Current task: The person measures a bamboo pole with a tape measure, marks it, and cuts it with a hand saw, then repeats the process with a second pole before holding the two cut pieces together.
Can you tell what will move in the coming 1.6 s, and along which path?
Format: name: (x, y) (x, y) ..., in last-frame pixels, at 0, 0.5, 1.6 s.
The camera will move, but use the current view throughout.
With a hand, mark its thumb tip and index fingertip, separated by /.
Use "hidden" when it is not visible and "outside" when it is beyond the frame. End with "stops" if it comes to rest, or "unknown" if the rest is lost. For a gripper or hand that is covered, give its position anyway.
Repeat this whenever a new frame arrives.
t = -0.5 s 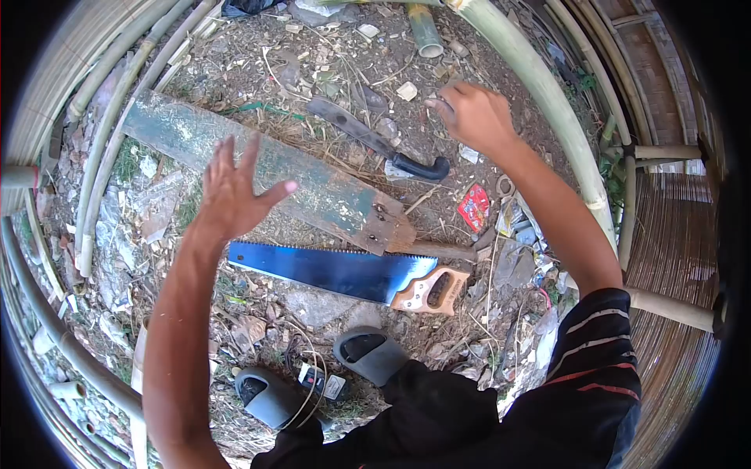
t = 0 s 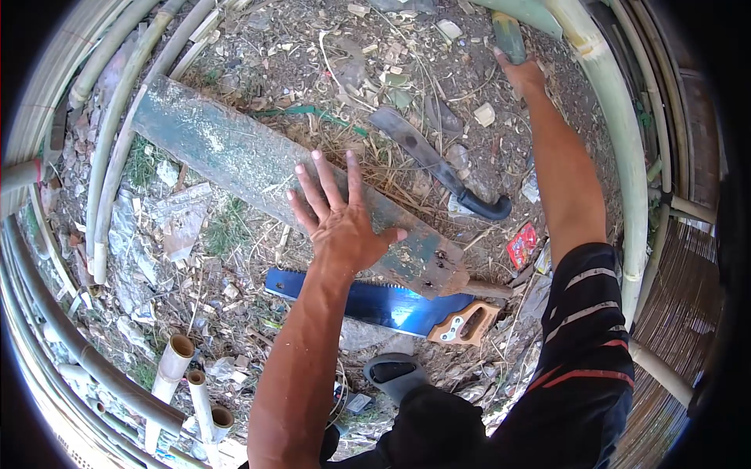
short green bamboo piece: (507, 33) (514, 151) (377, 287)
left hand: (401, 234)/(345, 153) (406, 235)/(341, 158) (415, 388)/(327, 339)
right hand: (495, 52)/(529, 58) (542, 217)/(527, 204) (414, 290)/(432, 241)

